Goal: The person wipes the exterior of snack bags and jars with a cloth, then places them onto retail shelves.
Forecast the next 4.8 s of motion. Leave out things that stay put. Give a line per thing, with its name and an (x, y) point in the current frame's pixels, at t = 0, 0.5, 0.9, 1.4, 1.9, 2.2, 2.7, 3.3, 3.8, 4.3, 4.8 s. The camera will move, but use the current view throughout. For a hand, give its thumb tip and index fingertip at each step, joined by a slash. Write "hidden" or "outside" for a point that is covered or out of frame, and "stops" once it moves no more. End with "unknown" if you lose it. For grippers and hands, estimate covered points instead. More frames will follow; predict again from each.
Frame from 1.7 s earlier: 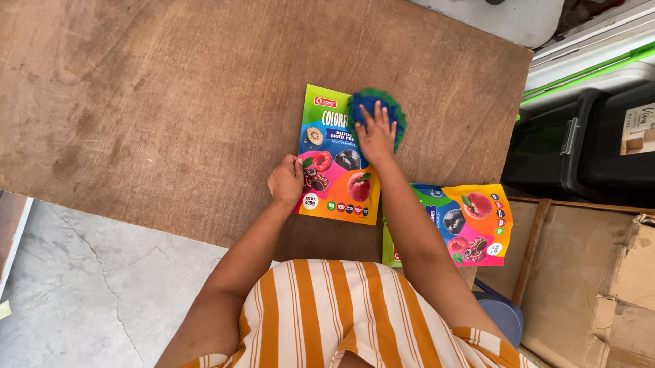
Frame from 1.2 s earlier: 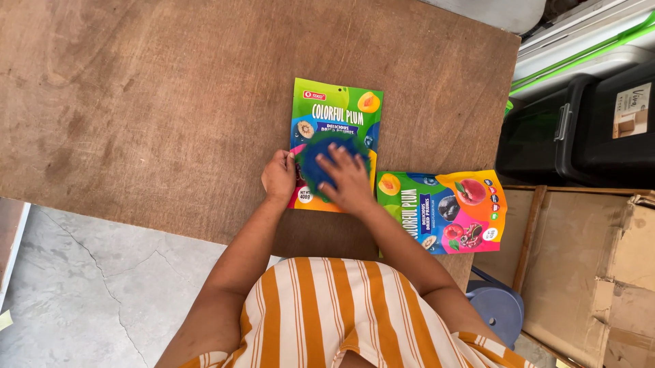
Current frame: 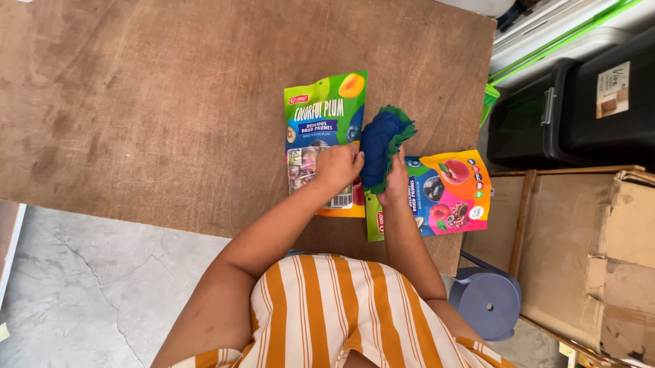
blue and green round cloth: (385, 147) (323, 176) (343, 106) (306, 126) (312, 153) (352, 135) (378, 146) (378, 146) hidden hidden hidden
colorful dried plum bag: (326, 143) (325, 153) (324, 153) (327, 152) (329, 150) (310, 134) (345, 129) (582, 300) outside outside outside
left hand: (362, 153)/(353, 159) (294, 158)/(283, 143) (295, 165)/(287, 164) (288, 164)/(287, 164) (288, 162)/(289, 156) (280, 142)/(282, 148) (363, 163)/(358, 168) (532, 350)/(548, 351) outside outside outside
right hand: (394, 149)/(389, 133) (314, 189)/(317, 168) (324, 118)/(333, 94) (298, 145)/(297, 120) (305, 176)/(303, 149) (342, 147)/(348, 132) (337, 213)/(350, 164) (471, 300)/(466, 300) outside outside outside

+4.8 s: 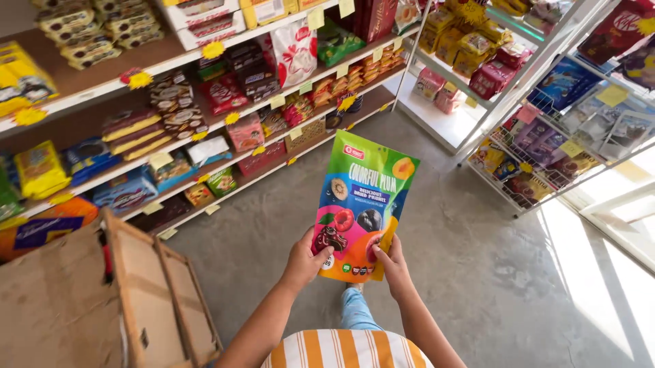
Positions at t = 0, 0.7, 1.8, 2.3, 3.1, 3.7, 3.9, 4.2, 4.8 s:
colorful dried plum bag: (361, 208) (357, 76) outside outside outside stops
left hand: (333, 248)/(329, 226) (334, 128)/(326, 116) outside outside outside outside outside outside outside
right hand: (377, 248)/(382, 231) (362, 136)/(386, 88) outside outside outside outside outside outside outside

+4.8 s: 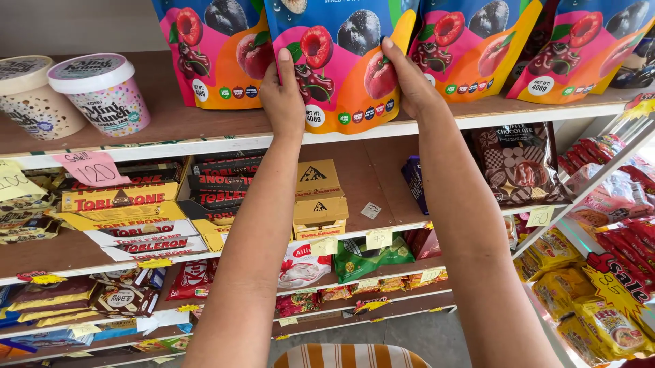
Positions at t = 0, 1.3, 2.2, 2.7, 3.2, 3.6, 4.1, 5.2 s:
pair of colorful dried plum bags: (343, 53) (351, 223) outside outside outside hidden hidden hidden
left hand: (285, 53)/(299, 71) (285, 245)/(300, 237) outside outside outside outside unknown
right hand: (391, 39)/(375, 45) (386, 254)/(381, 231) outside outside outside outside outside unknown

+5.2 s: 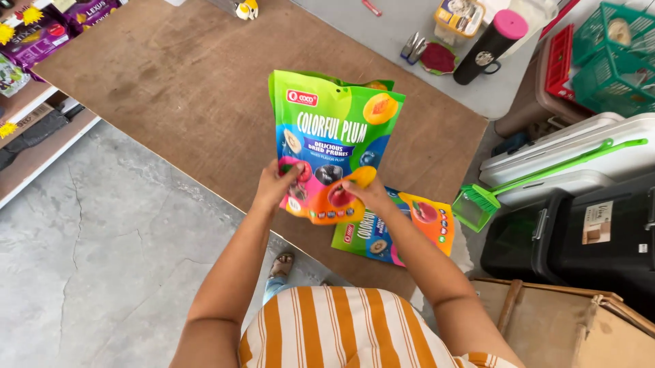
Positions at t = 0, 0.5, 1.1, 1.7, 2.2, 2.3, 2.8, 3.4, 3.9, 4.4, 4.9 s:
blue and green round cloth: (350, 146) (350, 146) (341, 148) (417, 148) (432, 204) (430, 197) (400, 197) (372, 194) (362, 196) (365, 183) (378, 175)
colorful dried plum bag: (399, 229) (399, 229) (399, 229) (399, 229) (400, 203) (401, 204) (387, 206) (389, 210) (387, 211) stops
pair of colorful dried plum bags: (331, 146) (288, 70) (286, 57) (317, 60) stops
left hand: (301, 171)/(298, 167) (278, 106)/(276, 98) (278, 123)/(266, 94) (338, 191)/(335, 178) (356, 189)/(355, 194) (355, 191)/(355, 195) (338, 188)/(335, 194) (337, 192)/(332, 191) (337, 190)/(332, 190) (335, 192)/(334, 188) (340, 189)/(336, 188)
right hand: (344, 186)/(343, 185) (311, 112)/(309, 108) (322, 161)/(337, 125) (419, 156)/(432, 150) (414, 204)/(435, 192) (405, 195)/(431, 181) (384, 198)/(398, 180) (359, 208)/(366, 184) (345, 212)/(354, 193) (345, 199)/(353, 175) (354, 183)/(364, 166)

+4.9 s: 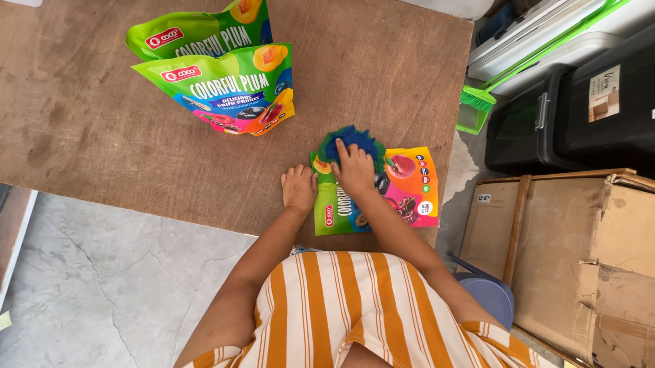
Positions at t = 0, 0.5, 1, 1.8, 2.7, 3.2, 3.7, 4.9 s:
blue and green round cloth: (352, 153) (397, 176) (350, 189) (420, 187) (379, 201) (393, 171) (344, 149) (374, 204)
colorful dried plum bag: (375, 191) (375, 191) (375, 191) (367, 179) (379, 182) (379, 182) (385, 182) (385, 171)
left hand: (316, 176)/(312, 176) (316, 174)/(311, 175) (315, 175)/(310, 175) (342, 190)/(345, 165) (350, 198)/(351, 163) (334, 194)/(316, 168) (330, 194)/(315, 172) (350, 197)/(351, 203)
right hand: (330, 168)/(334, 145) (375, 190)/(380, 169) (336, 217)/(338, 195) (399, 196)/(409, 183) (362, 214)/(365, 184) (369, 181)/(373, 151) (322, 166)/(319, 137) (358, 229)/(353, 200)

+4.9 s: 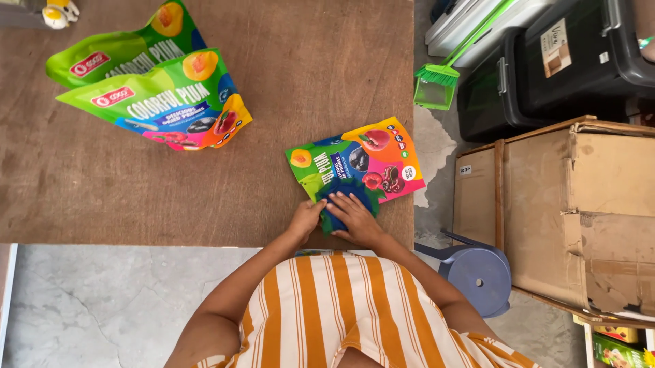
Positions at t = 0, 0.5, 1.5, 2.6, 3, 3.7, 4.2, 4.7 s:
blue and green round cloth: (347, 204) (418, 142) (369, 107) (323, 149) (297, 177) (358, 120) (387, 103) (382, 131)
colorful dried plum bag: (355, 171) (371, 128) (327, 151) (326, 139) (328, 136) (317, 143) (330, 119) (324, 154)
left hand: (326, 201)/(329, 207) (318, 135)/(297, 104) (309, 130)/(326, 131) (296, 122)/(321, 125) (296, 123)/(317, 128) (290, 119)/(313, 122) (296, 126)/(301, 122) (289, 159)/(290, 163)
right hand: (336, 232)/(326, 204) (404, 138)/(405, 127) (340, 128)/(369, 101) (306, 164)/(323, 135) (290, 191)/(285, 167) (340, 127)/(375, 104) (378, 99)/(374, 90) (382, 135)/(389, 122)

